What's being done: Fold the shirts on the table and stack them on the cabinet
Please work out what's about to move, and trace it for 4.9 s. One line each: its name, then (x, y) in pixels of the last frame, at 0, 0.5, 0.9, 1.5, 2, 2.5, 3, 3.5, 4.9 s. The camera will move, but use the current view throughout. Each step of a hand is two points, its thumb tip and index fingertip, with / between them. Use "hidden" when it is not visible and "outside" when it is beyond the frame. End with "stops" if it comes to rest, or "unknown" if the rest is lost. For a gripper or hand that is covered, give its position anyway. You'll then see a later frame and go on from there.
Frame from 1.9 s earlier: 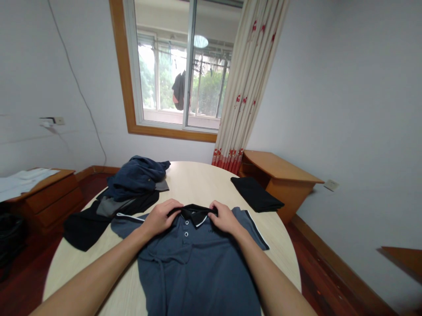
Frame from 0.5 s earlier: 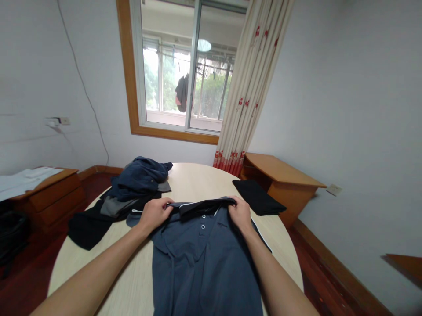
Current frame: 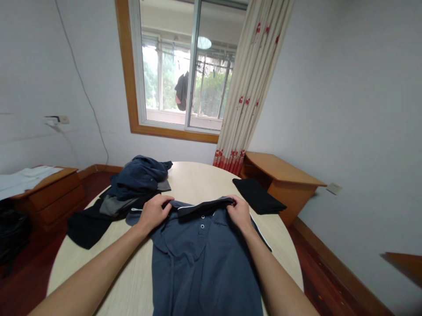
blue-gray polo shirt with black collar: (206, 263) (206, 262) (205, 262) (204, 260) (204, 252) (203, 226) (202, 220) (203, 229) (188, 253)
left hand: (170, 203)/(174, 201) (170, 203)/(174, 200) (169, 203)/(174, 200) (172, 202)/(175, 193) (169, 208)/(172, 185) (164, 187)/(174, 164) (185, 221)/(187, 216) (190, 269)/(195, 249) outside
right hand: (229, 204)/(223, 198) (228, 204)/(222, 198) (229, 204)/(222, 198) (224, 204)/(223, 193) (222, 202)/(226, 188) (216, 178)/(227, 162) (198, 225)/(195, 216) (217, 239)/(213, 231) (289, 294)/(272, 277)

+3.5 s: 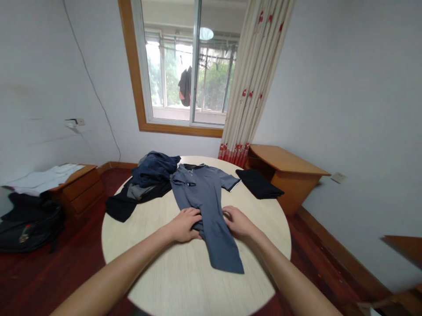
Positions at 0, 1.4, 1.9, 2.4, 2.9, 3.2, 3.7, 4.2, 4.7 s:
blue-gray polo shirt with black collar: (210, 209) (199, 222) (197, 230) (197, 234) (197, 234) (197, 235) (203, 241) (196, 239) (197, 232)
left hand: (200, 236)/(204, 223) (114, 282)/(120, 267) (198, 216)/(198, 205) (169, 210)/(166, 201) outside/(224, 296) outside/(202, 299) (203, 250)/(208, 245) (173, 204)/(170, 198) (182, 196)/(186, 189)
right hand: (221, 216)/(218, 211) (276, 250)/(265, 242) (199, 210)/(199, 201) (227, 212)/(230, 203) (226, 243)/(221, 223) (244, 272)/(246, 272) (224, 234)/(221, 229) (218, 201)/(222, 193) (219, 201)/(221, 195)

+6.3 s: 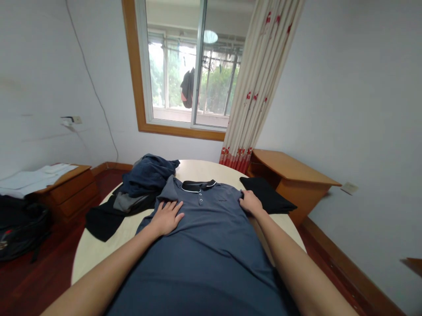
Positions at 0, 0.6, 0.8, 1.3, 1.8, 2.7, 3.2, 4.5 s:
blue-gray polo shirt with black collar: (201, 248) (209, 237) (217, 233) (213, 238) (212, 238) (211, 251) (211, 259) (207, 230)
left hand: (183, 213)/(182, 203) (191, 208)/(189, 197) (200, 202)/(197, 193) (182, 190)/(177, 181) (175, 188)/(174, 184) outside outside (194, 185)/(190, 179)
right hand: (240, 198)/(241, 193) (252, 183)/(251, 181) (262, 181)/(260, 180) (248, 194)/(248, 192) (256, 195)/(256, 192) (259, 311)/(252, 287) (241, 263)/(235, 253) (221, 182)/(226, 178)

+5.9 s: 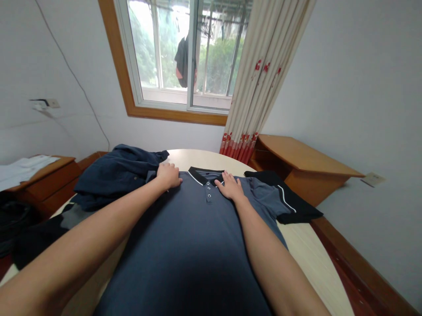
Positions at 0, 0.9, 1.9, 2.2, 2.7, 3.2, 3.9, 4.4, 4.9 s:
left hand: (182, 179)/(178, 171) (161, 173)/(163, 175) (166, 174)/(164, 176) (162, 170)/(162, 172) (168, 172)/(165, 172) (163, 168)/(164, 169) (175, 181)/(175, 177) (180, 173)/(182, 171) (175, 185)/(170, 177)
right hand: (216, 180)/(223, 173) (217, 181)/(222, 174) (184, 192)/(182, 184) (185, 188)/(185, 177) (183, 191)/(182, 179) (183, 191)/(181, 180) (182, 191)/(180, 182) (186, 185)/(184, 180) (187, 183)/(185, 183)

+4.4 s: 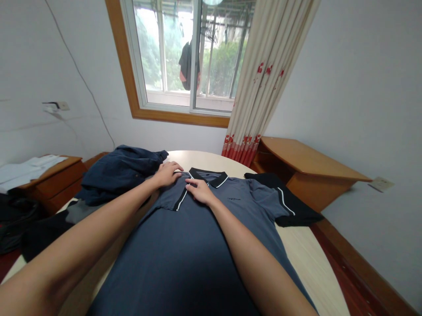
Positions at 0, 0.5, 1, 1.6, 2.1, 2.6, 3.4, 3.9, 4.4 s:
left hand: (180, 174)/(182, 172) (175, 185)/(170, 177) (188, 196)/(187, 185) (180, 183)/(176, 175) (179, 189)/(178, 183) (155, 206)/(159, 202) (159, 194)/(157, 195) (167, 186)/(167, 181) (179, 181)/(170, 172)

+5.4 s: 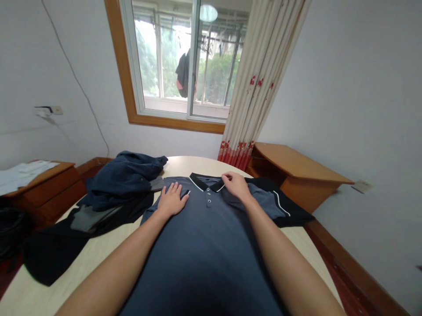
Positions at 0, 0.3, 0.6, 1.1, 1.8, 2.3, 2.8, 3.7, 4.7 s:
blue-gray polo shirt with black collar: (204, 244) (206, 250) (206, 250) (207, 247) (209, 241) (205, 241) (205, 241) (205, 241) (212, 249)
left hand: (188, 194)/(182, 185) (190, 192)/(189, 188) (192, 197)/(191, 195) (192, 199)/(191, 196) (193, 200)/(192, 195) (184, 193)/(178, 184) (183, 181)/(178, 174) (159, 301)/(167, 261) outside/(173, 299)
right hand: (224, 177)/(221, 178) (263, 194)/(268, 194) (267, 195)/(269, 196) (244, 189)/(248, 194) (248, 182)/(250, 182) (225, 197)/(230, 190) (220, 186)/(226, 180) (228, 258)/(229, 235) (245, 279)/(244, 250)

